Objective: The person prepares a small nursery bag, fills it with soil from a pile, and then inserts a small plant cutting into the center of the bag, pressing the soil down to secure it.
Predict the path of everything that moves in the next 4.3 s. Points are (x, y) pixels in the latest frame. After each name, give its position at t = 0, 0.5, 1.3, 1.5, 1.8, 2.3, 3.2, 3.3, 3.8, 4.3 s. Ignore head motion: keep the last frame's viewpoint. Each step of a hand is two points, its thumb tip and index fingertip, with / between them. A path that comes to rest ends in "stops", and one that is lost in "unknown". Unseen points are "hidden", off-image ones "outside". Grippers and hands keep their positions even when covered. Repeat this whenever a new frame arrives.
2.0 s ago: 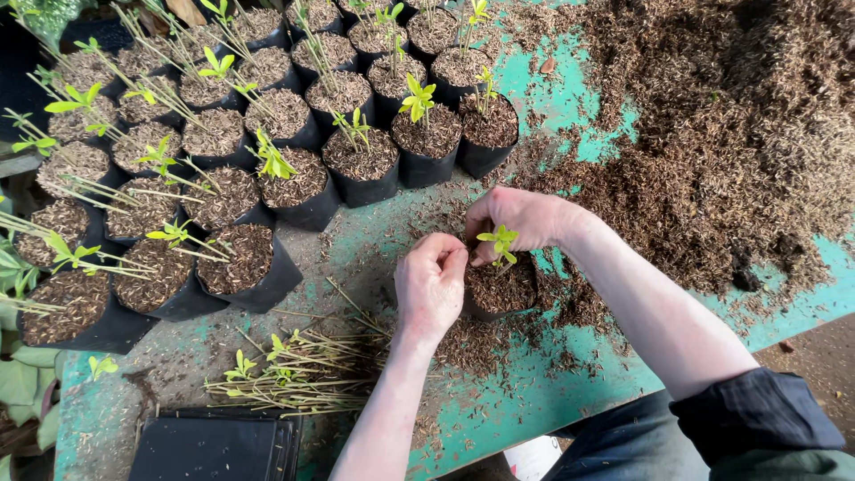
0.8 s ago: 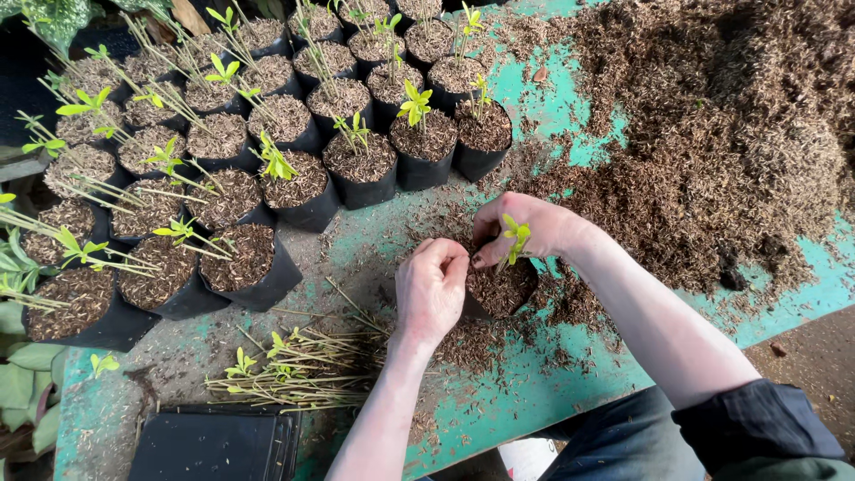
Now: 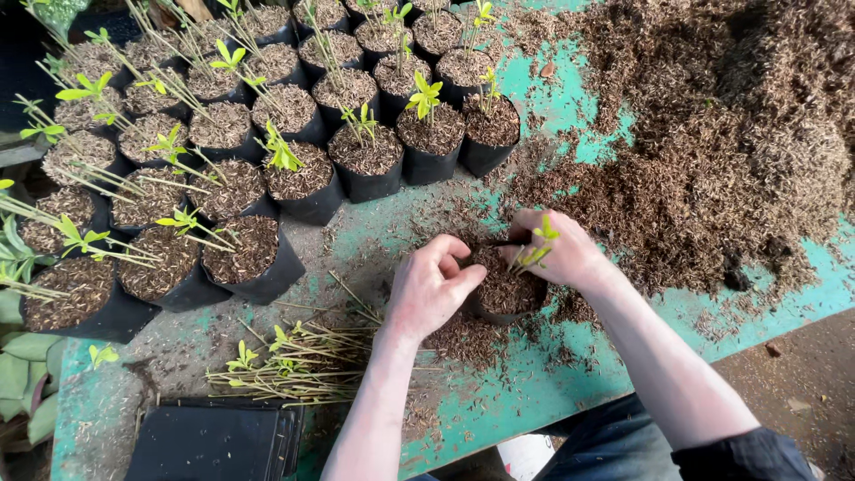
left hand: (483, 271)/(472, 257) (461, 262)/(468, 229) (468, 283)/(472, 243) (462, 274)/(473, 234) (457, 272)/(469, 230) (467, 270)/(476, 243) (481, 268)/(484, 272) (466, 273)/(477, 267) (456, 286)/(468, 276) (460, 273)/(470, 261)
right hand: (497, 253)/(510, 245) (477, 268)/(478, 251) (491, 256)/(495, 252) (475, 263)/(482, 249) (469, 287)/(470, 252) (460, 279)/(466, 258) (555, 238)/(546, 240) (567, 254)/(562, 248) (573, 277)/(570, 272) (542, 290)/(556, 228)

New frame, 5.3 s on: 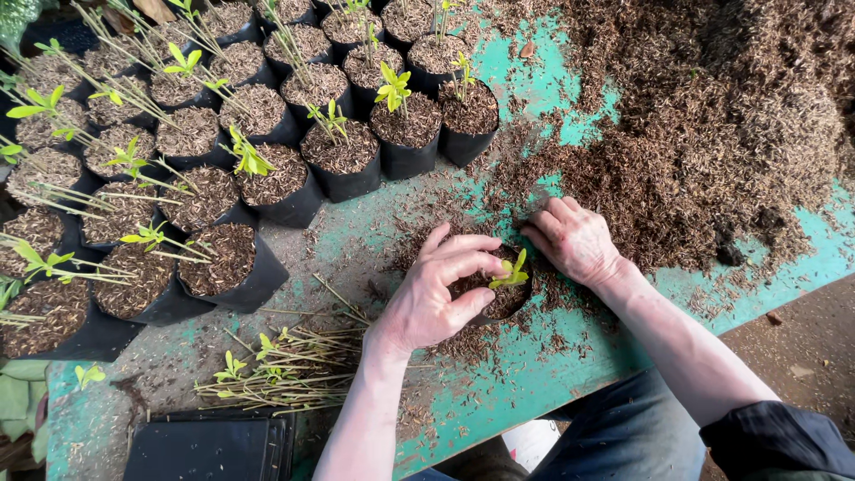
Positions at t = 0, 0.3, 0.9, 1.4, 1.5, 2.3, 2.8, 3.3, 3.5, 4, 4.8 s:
left hand: (491, 294)/(506, 276) (491, 295)/(506, 270) (457, 268)/(467, 222) (443, 262)/(460, 215) (449, 271)/(474, 222) (478, 305)/(488, 264) (482, 308)/(482, 275) (456, 285)/(475, 240) (451, 278)/(470, 229) (452, 276)/(471, 229) (445, 290)/(446, 269)
right hand: (525, 231)/(537, 222) (545, 201)/(547, 215) (537, 172)/(503, 198) (532, 334)/(523, 236) (511, 342)/(505, 236) (510, 362)/(496, 263) (527, 328)/(511, 239) (500, 331)/(511, 237) (498, 328)/(492, 241) (565, 225)/(570, 188) (580, 276)/(577, 269)

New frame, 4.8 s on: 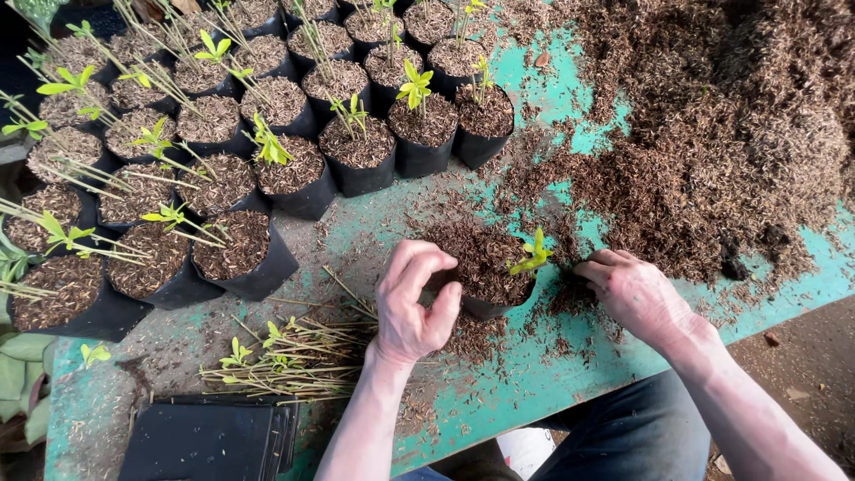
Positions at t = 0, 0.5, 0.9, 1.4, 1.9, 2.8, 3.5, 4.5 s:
left hand: (456, 286)/(457, 266) (478, 311)/(476, 292) (455, 292)/(460, 282) (475, 305)/(477, 291) (495, 321)/(497, 289) (500, 323)/(497, 289) (474, 301)/(476, 272) (507, 329)/(492, 245)
right hand: (585, 283)/(582, 276) (563, 281)/(559, 267) (533, 319)/(524, 294) (513, 303)/(503, 285) (524, 312)/(521, 294) (523, 328)/(506, 296) (536, 311)/(533, 281) (506, 338)/(513, 242)

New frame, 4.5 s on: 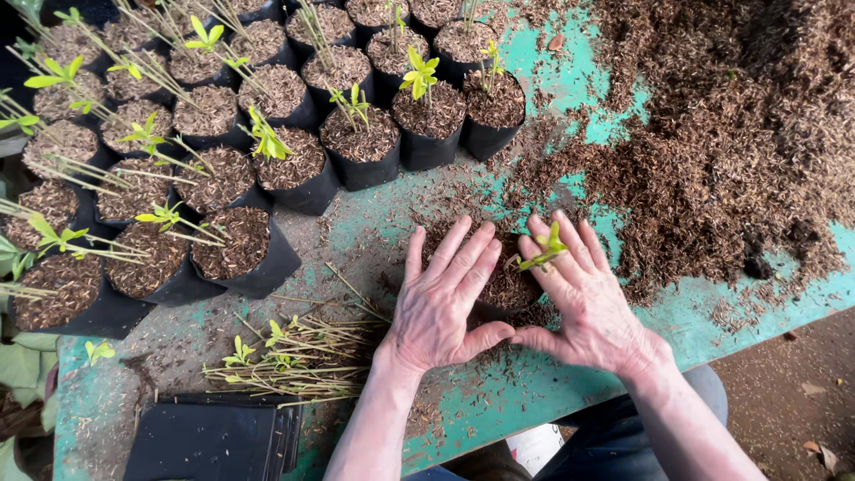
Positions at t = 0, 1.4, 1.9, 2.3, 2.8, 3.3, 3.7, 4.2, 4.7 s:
black soil-filled nursery bag with cuttings: (505, 278) (505, 278) (505, 278) (505, 278) (504, 276) (434, 243) (341, 229) (318, 233) (320, 231)
left hand: (514, 333)/(499, 244) (504, 342)/(497, 288) (467, 305)/(461, 239) (432, 287)/(437, 223) (485, 317)/(456, 245) (428, 292)/(381, 232) (347, 271)/(297, 226) (321, 306)/(297, 271) (388, 334)/(368, 307)
right hand: (512, 340)/(522, 240) (502, 361)/(503, 278) (565, 295)/(563, 276) (530, 321)/(556, 247) (497, 323)/(529, 244) (441, 301)/(455, 221) (359, 280)/(361, 201) (335, 276)/(336, 195) (335, 273)/(338, 194)

